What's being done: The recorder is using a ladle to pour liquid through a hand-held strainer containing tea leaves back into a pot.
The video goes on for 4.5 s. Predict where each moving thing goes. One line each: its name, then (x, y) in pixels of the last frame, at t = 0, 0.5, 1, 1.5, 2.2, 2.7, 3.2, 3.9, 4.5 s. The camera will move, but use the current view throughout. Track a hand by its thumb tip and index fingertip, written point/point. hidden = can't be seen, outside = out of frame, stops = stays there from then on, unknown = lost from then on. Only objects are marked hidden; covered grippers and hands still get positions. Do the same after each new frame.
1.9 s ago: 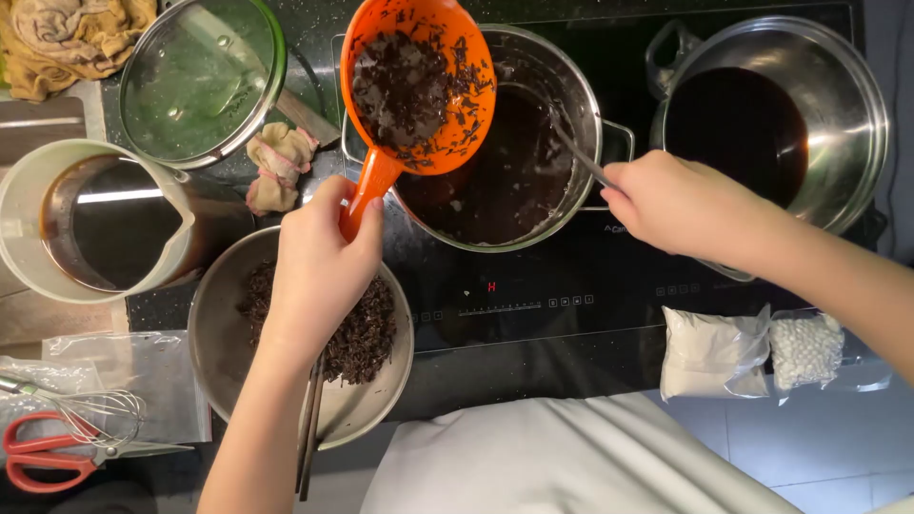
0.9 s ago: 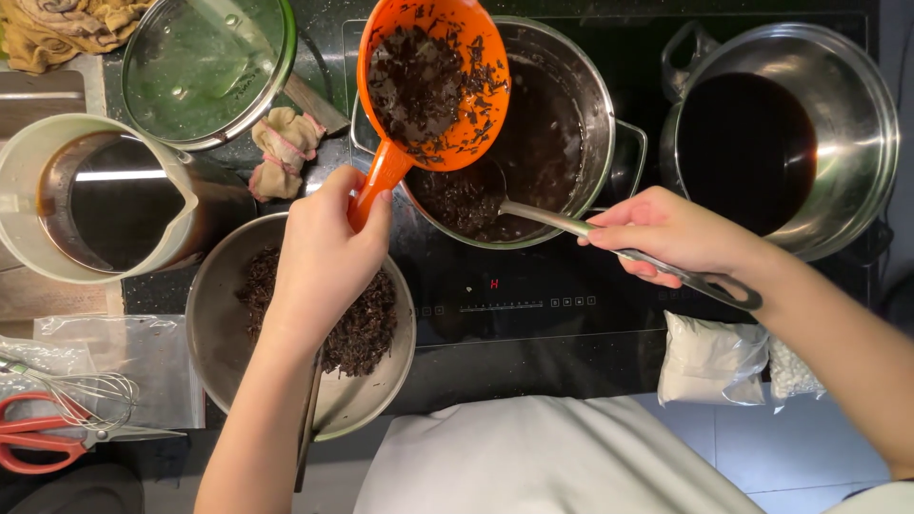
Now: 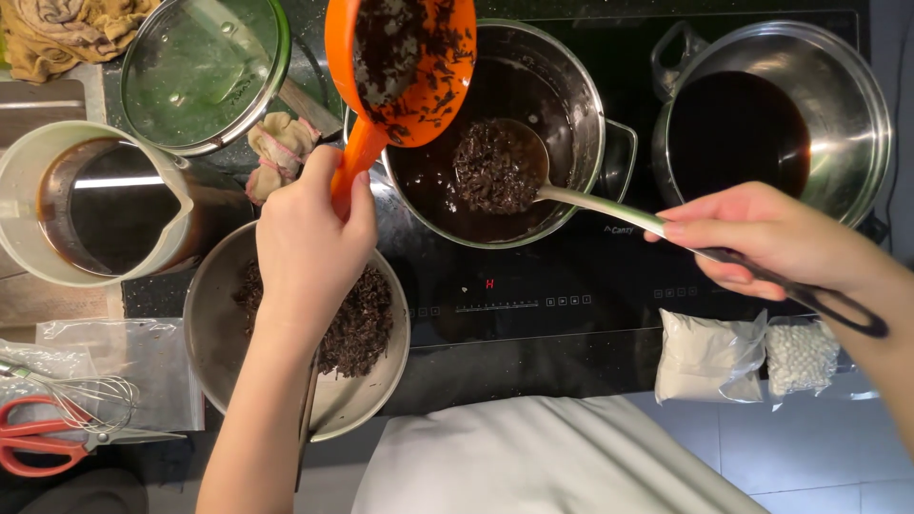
orange plastic strainer: (398, 64) (427, 108) (463, 133) (461, 129) (433, 115) (461, 117) (454, 116) (444, 113) (406, 83)
long metal ladle: (586, 201) (594, 169) (543, 170) (564, 152) (632, 139) (581, 119) (611, 160) (536, 196) (576, 187)
left hand: (364, 174)/(346, 166) (390, 205)/(373, 202) (420, 229)/(403, 232) (417, 227)/(400, 230) (391, 234)/(371, 240) (409, 240)/(384, 248) (405, 232)/(384, 237) (400, 226)/(379, 231) (363, 176)/(364, 214)
right hand: (677, 228)/(646, 240) (711, 197)/(677, 222) (622, 271)/(612, 227) (647, 258)/(646, 228) (700, 213)/(678, 202) (642, 145)/(619, 123) (660, 183)/(659, 180) (580, 208)/(576, 205) (666, 210)/(658, 198)

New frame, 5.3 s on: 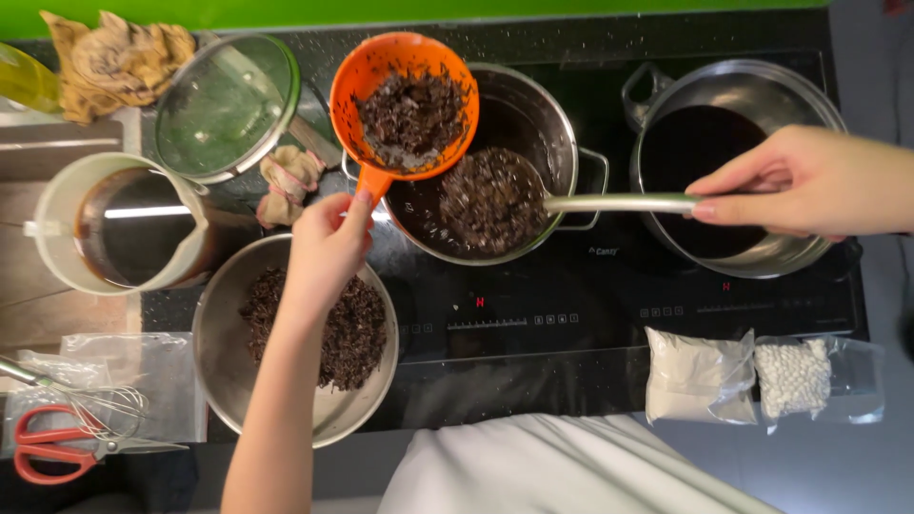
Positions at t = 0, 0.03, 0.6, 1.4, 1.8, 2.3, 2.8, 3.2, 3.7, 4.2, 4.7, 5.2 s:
orange plastic strainer: (403, 111) (401, 110) (429, 144) (463, 165) (457, 149) (431, 165) (440, 149) (415, 137) (404, 140) (375, 117) (357, 111) (412, 150)
long metal ladle: (588, 203) (589, 203) (586, 172) (553, 164) (571, 120) (578, 110) (564, 146) (523, 177) (528, 194) (551, 182) (578, 150) (581, 125)
left hand: (367, 193)/(370, 228) (367, 193)/(370, 227) (400, 214)/(398, 239) (446, 245)/(433, 243) (438, 242)/(425, 241) (420, 271)/(401, 283) (415, 261)/(394, 269) (397, 252)/(377, 263) (386, 250)/(366, 263) (358, 218)/(356, 250) (342, 208)/(355, 242) (389, 234)/(395, 268)
right hand: (703, 217)/(689, 205) (703, 217)/(689, 205) (697, 186)/(682, 180) (657, 218)/(638, 195) (654, 197)/(642, 176) (645, 162)/(639, 145) (583, 158)/(582, 146) (545, 189)/(545, 189) (578, 196)/(572, 204) (622, 178)/(616, 183) (690, 146)/(676, 149) (715, 120)/(710, 117)

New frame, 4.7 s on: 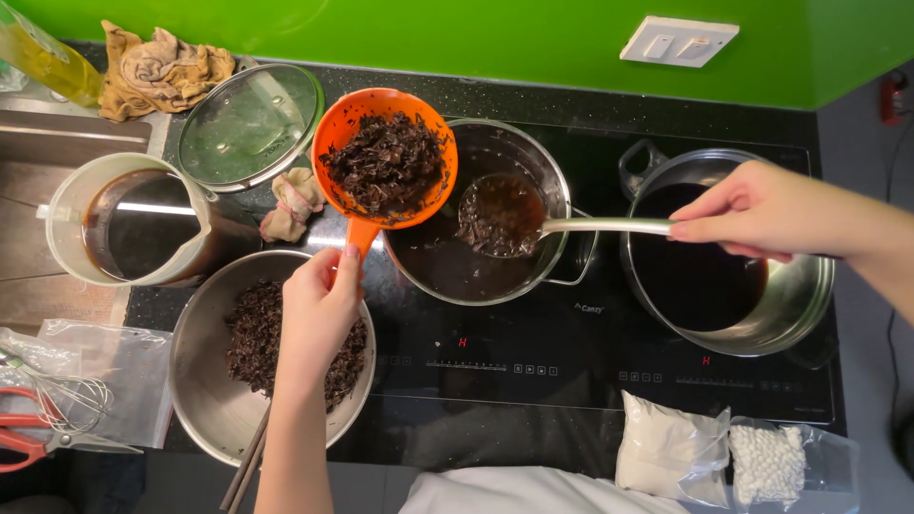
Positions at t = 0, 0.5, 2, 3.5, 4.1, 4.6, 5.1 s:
orange plastic strainer: (383, 164) (426, 204) (435, 213) (453, 200) (432, 180) (410, 161) (416, 171)
long metal ladle: (578, 224) (583, 202) (577, 179) (549, 264) (543, 257) (575, 243) (623, 229)
left hand: (354, 248)/(360, 281) (393, 278)/(394, 311) (396, 290)/(398, 323) (402, 278)/(399, 312) (387, 262)/(387, 298) (374, 241)/(379, 278) (381, 245)/(384, 279)
right hand: (680, 236)/(667, 236) (703, 217)/(699, 213) (675, 233)/(658, 234) (595, 274)/(592, 271) (605, 268)/(596, 268) (675, 261)/(664, 258) (784, 255)/(770, 245)

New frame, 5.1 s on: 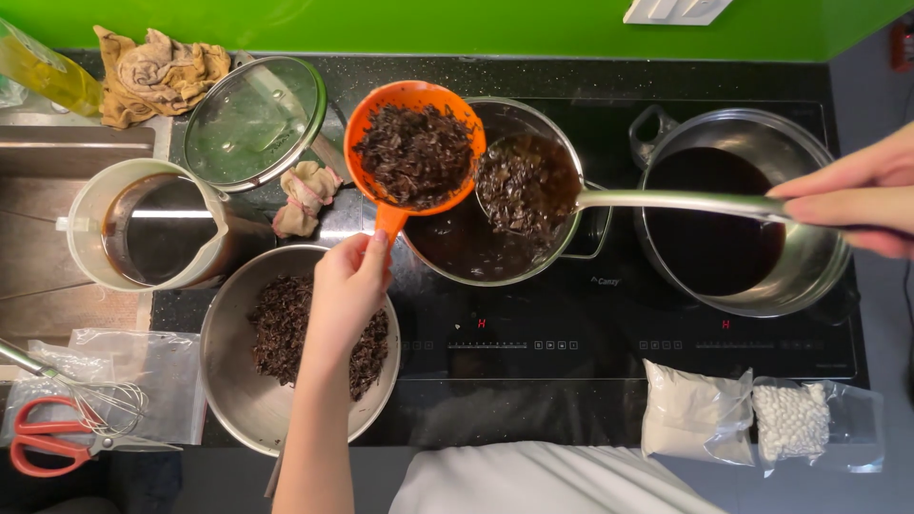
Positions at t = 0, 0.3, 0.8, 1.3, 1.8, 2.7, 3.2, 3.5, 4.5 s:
orange plastic strainer: (413, 153) (453, 184) (479, 193) (469, 200) (474, 207) (487, 217) (510, 174) (510, 167) (489, 162)
long metal ladle: (628, 198) (615, 176) (585, 183) (595, 198) (583, 219) (616, 174) (617, 208) (602, 210) (539, 252)
left hand: (383, 232)/(388, 266) (431, 250)/(434, 279) (454, 270)/(452, 280) (451, 278)/(446, 293) (450, 286)/(447, 295) (452, 312)/(447, 329) (461, 289)/(462, 294) (462, 279)/(462, 287) (448, 268)/(451, 276)
right hand: (798, 215)/(782, 206) (777, 195)/(752, 190) (697, 242)/(688, 207) (667, 289)/(664, 284) (649, 324)/(653, 308) (698, 247)/(707, 220) (650, 244)/(643, 220) (624, 233)/(625, 221) (601, 270)/(592, 262)

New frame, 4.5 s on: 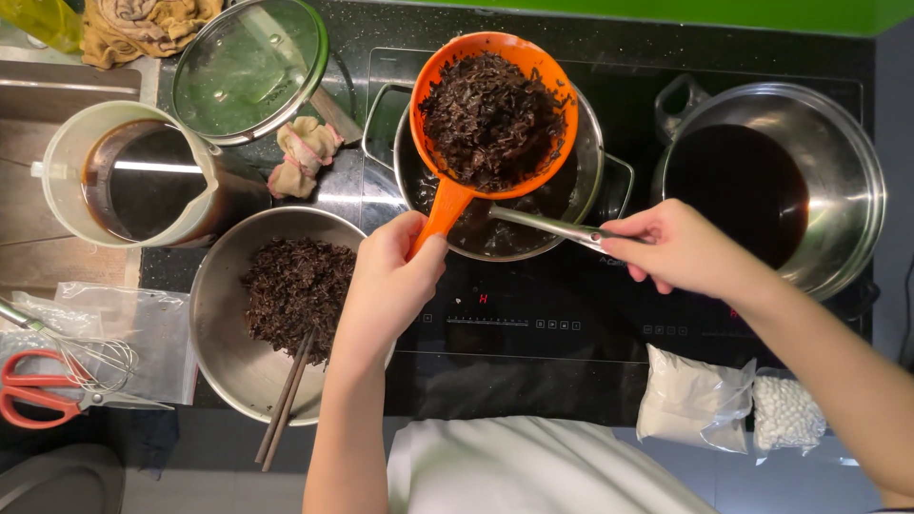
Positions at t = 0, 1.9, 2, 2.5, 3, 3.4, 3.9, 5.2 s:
orange plastic strainer: (491, 121) (466, 126) (470, 137) (499, 157) (491, 152) (487, 150) (485, 146) (499, 144)
long metal ladle: (540, 223) hidden (640, 163) (635, 130) (592, 178) (582, 181) (594, 167) (581, 197)
left hand: (441, 236)/(444, 245) (434, 225)/(438, 240) (442, 233)/(444, 246) (465, 247)/(457, 261) (469, 241)/(455, 257) (466, 239)/(453, 259) (462, 238)/(451, 256) (474, 259)/(464, 254)

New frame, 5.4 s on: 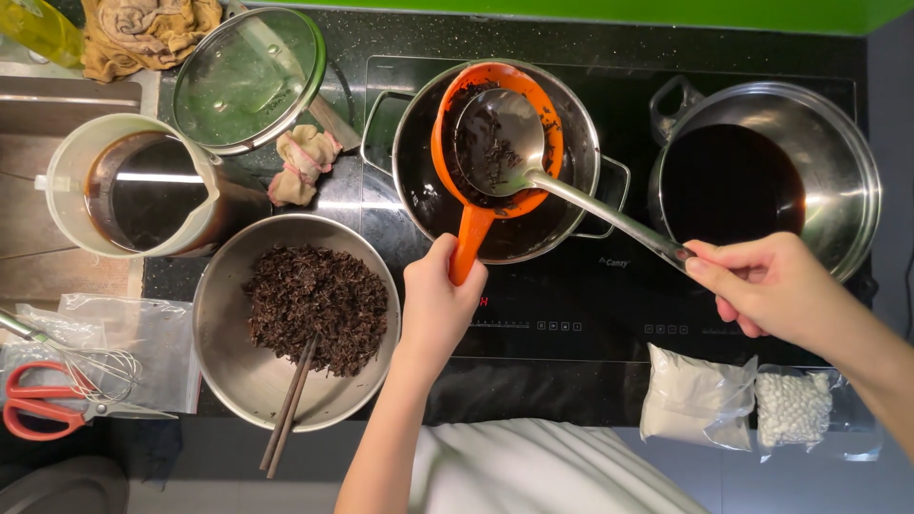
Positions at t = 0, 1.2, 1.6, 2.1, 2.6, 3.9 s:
orange plastic strainer: (496, 146) (456, 134) (459, 129) (484, 148) (482, 143) (443, 137)
long metal ladle: (577, 197) (580, 180) (560, 199) (576, 187) (579, 181) (621, 186)
left hand: (475, 261)/(464, 257) (447, 249)/(437, 247) (454, 254)/(444, 253) (458, 258)/(438, 261) (456, 255)/(438, 252) (429, 249)/(430, 260)
right hand: (687, 266)/(676, 252) (709, 267)/(689, 246) (679, 269)/(661, 256) (706, 262)/(685, 245) (705, 258)/(690, 237) (705, 287)/(694, 257)

